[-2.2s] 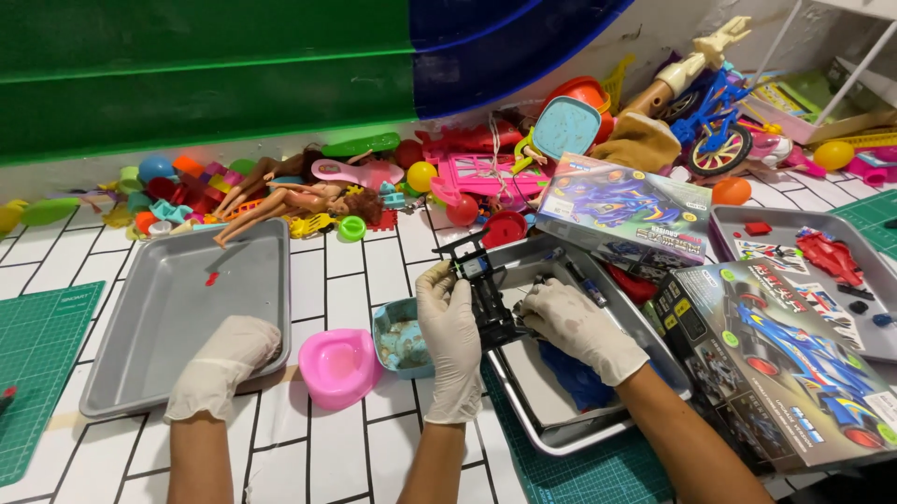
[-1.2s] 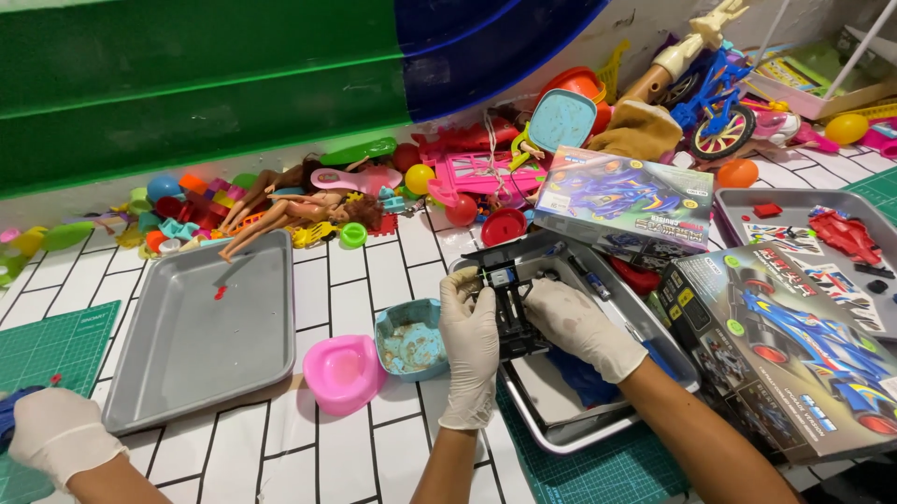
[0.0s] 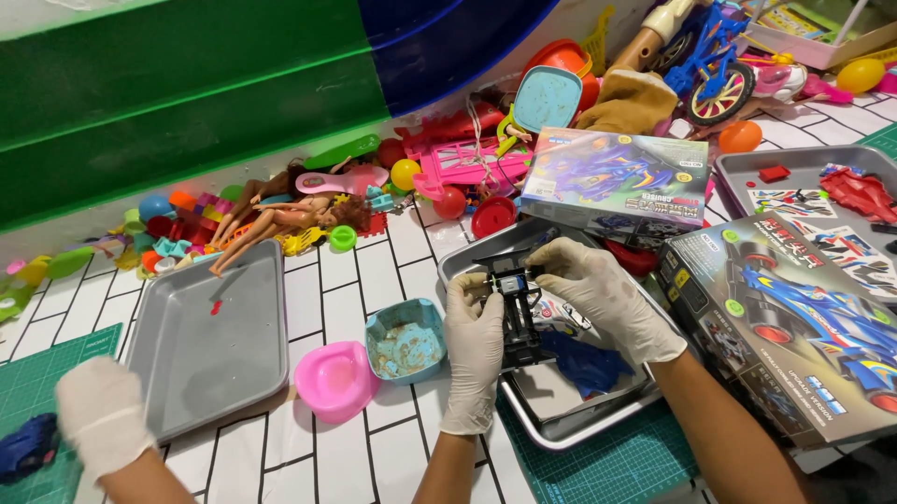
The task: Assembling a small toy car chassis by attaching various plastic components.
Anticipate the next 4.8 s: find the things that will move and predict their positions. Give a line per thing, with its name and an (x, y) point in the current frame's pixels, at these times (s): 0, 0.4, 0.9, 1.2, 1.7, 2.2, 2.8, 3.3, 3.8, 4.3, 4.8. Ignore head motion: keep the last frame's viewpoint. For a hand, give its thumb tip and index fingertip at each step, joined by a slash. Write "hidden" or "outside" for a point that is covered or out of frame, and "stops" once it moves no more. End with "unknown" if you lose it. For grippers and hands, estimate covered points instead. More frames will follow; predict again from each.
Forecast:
black toy car chassis: (516, 311) (515, 313) (516, 311) (516, 311) (516, 312) (518, 314) (515, 312) (469, 300) (445, 304) (455, 306) (489, 269)
left hand: (499, 297)/(483, 277) (501, 297)/(486, 276) (497, 297)/(484, 276) (498, 296)/(484, 276) (496, 295)/(485, 277) (501, 295)/(490, 277) (499, 294)/(484, 274) (449, 290)/(426, 277) (424, 278)/(401, 278) (450, 277)/(423, 274) (433, 276)/(440, 274)
right hand: (526, 281)/(525, 257) (532, 283)/(526, 259) (530, 281)/(523, 259) (530, 281)/(523, 259) (529, 285)/(524, 266) (530, 278)/(527, 263) (530, 279)/(527, 264) (552, 300)/(550, 293) (506, 308)/(494, 304) (502, 291)/(501, 273) (518, 266)/(524, 220)

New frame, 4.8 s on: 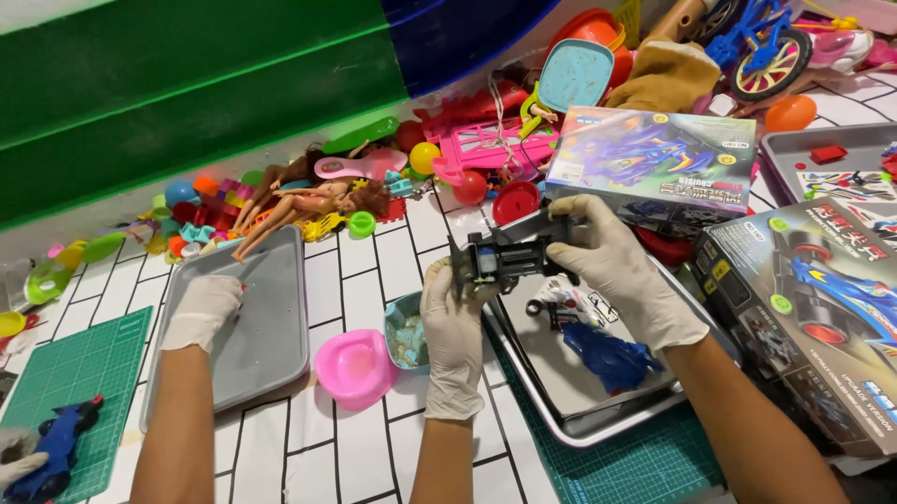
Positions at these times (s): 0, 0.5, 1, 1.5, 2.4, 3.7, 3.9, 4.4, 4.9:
black toy car chassis: (509, 259) (553, 270) (495, 250) (483, 250) (484, 249) (481, 248) (485, 250) (458, 246) (476, 247)
small black toy wheel: (534, 308) (534, 308) (534, 308) (534, 308) (534, 308) (534, 308) (534, 308) (533, 309) (536, 266)
left hand: (450, 266)/(457, 263) (537, 291)/(540, 270) (504, 277)/(497, 263) (493, 271)/(483, 253) (497, 270)/(485, 252) (491, 270)/(475, 251) (497, 265)/(483, 249) (479, 266)/(467, 259) (494, 269)/(482, 263)
right hand: (540, 255)/(547, 207) (558, 233)/(572, 196) (563, 225)/(562, 214) (518, 292)/(522, 269) (517, 291)/(519, 272) (518, 283)/(514, 262) (520, 287)/(516, 267) (530, 325)/(521, 305) (526, 278)/(523, 252)

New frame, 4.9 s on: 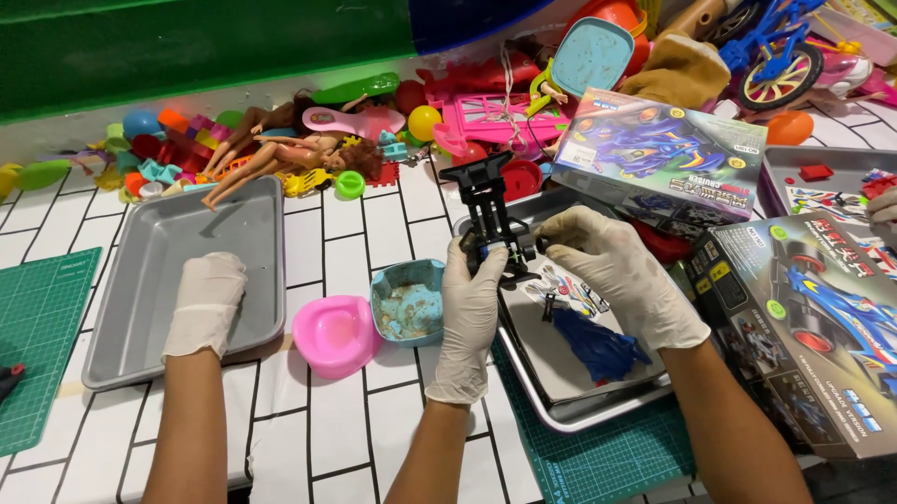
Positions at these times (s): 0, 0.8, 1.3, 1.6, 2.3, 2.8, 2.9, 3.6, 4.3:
black toy car chassis: (488, 217) (491, 220) (500, 226) (510, 232) (516, 235) (488, 221) (487, 220) (505, 231) (506, 233)
left hand: (504, 243)/(491, 235) (514, 242)/(482, 223) (531, 252)/(498, 229) (535, 264)/(506, 243) (540, 263)/(513, 241) (521, 250)/(482, 224) (518, 252)/(485, 221) (507, 254)/(514, 242) (517, 249)/(519, 232)
right hand: (535, 255)/(534, 229) (525, 256)/(535, 226) (529, 250)/(545, 221) (537, 245)/(549, 221) (546, 245)/(548, 227) (524, 264)/(533, 220) (514, 286)/(532, 208) (524, 282)/(546, 199) (529, 283)/(544, 203)

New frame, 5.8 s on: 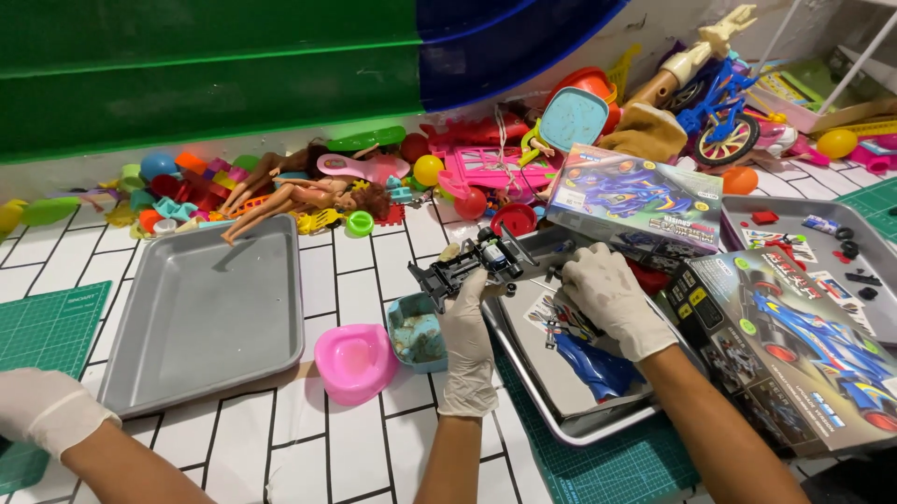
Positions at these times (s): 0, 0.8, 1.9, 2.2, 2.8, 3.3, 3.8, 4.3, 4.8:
black toy car chassis: (471, 269) (578, 278) (533, 295) (535, 296) (534, 298) (535, 295) (526, 292) (515, 285) (483, 281)
left hand: (478, 281)/(490, 273) (530, 293)/(545, 259) (518, 272)/(515, 262) (519, 274)/(512, 264) (533, 281)/(516, 267) (528, 278)/(516, 263) (528, 278)/(510, 263) (502, 271)/(485, 260) (474, 262)/(447, 256)
right hand: (567, 289)/(573, 283) (598, 227)/(597, 203) (543, 265)/(539, 246) (538, 271)/(541, 245) (541, 264)/(539, 248) (544, 266)/(541, 237) (526, 284)/(530, 244) (538, 271)/(545, 219) (507, 313)/(496, 291)

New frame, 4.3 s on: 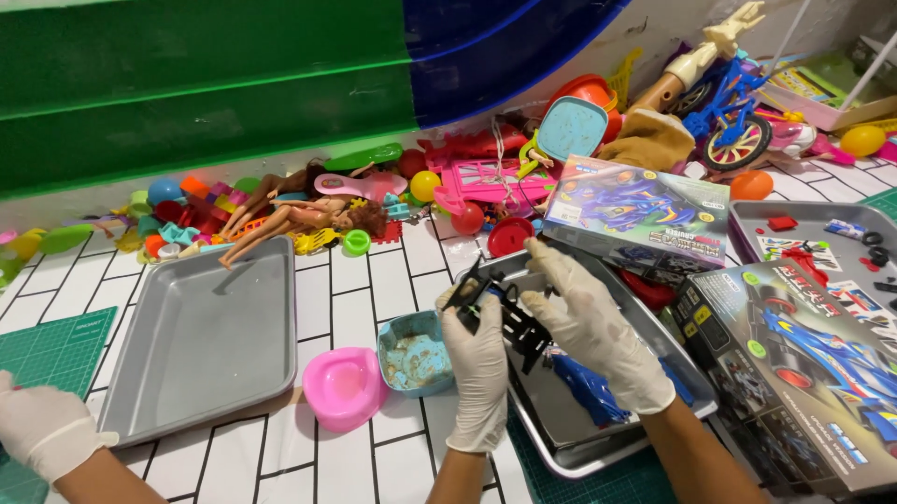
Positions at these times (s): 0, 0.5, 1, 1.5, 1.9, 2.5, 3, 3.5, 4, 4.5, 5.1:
black toy car chassis: (500, 311) (468, 306) (461, 306) (472, 302) (482, 300) (491, 308) (479, 305) (474, 302) (486, 307) (490, 301) (544, 309)
left hand: (487, 297)/(470, 284) (458, 287)/(431, 282) (445, 291)/(425, 282) (457, 287)/(411, 263) (481, 295)/(426, 260) (476, 297)/(438, 274) (461, 293)/(425, 278) (457, 291)/(423, 280) (463, 297)/(423, 277) (456, 298)/(438, 282) (513, 306)/(499, 284)
right hand: (523, 297)/(532, 241) (498, 337)/(488, 313) (561, 288)/(554, 278) (555, 311)/(548, 305) (565, 321)/(562, 321) (568, 315)/(565, 311) (563, 312)/(567, 309) (574, 298)/(581, 300) (565, 299)/(565, 297) (550, 294)/(545, 287) (567, 276)/(578, 244)

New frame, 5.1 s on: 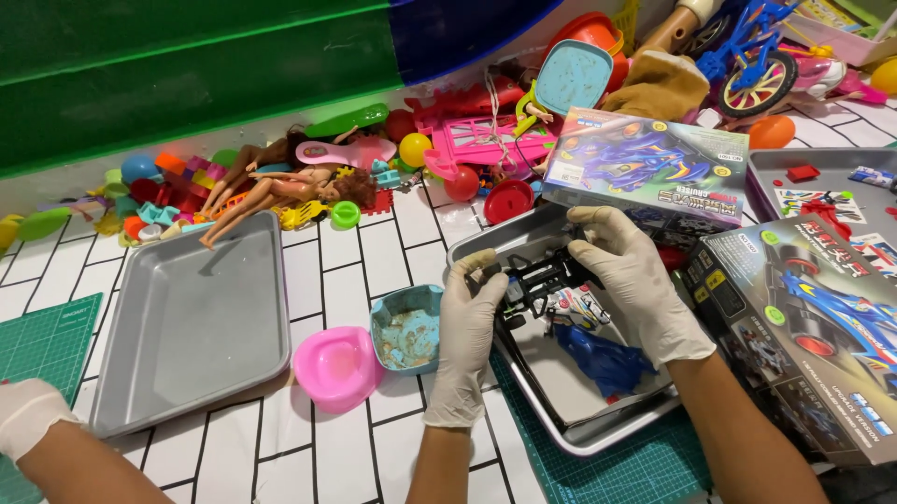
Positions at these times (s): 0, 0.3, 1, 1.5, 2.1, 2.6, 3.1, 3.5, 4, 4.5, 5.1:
black toy car chassis: (540, 279) (525, 269) (537, 309) (482, 283) (484, 282) (490, 284) (511, 295) (515, 294) (529, 301) (530, 299) (539, 303)
left hand: (506, 277)/(491, 253) (494, 271)/(471, 250) (541, 294)/(533, 268) (470, 269)/(461, 253) (472, 271)/(465, 254) (473, 269)/(468, 251) (491, 277)/(478, 252) (497, 276)/(479, 252) (514, 282)/(507, 255) (512, 281)/(504, 256) (524, 291)/(520, 265)
right hand: (564, 242)/(577, 206) (560, 254)/(568, 217) (554, 254)/(553, 228) (564, 284)/(558, 285) (570, 288)/(564, 280) (565, 269)/(573, 264) (549, 266)/(543, 256) (551, 271)/(544, 259) (555, 267)/(554, 256) stops

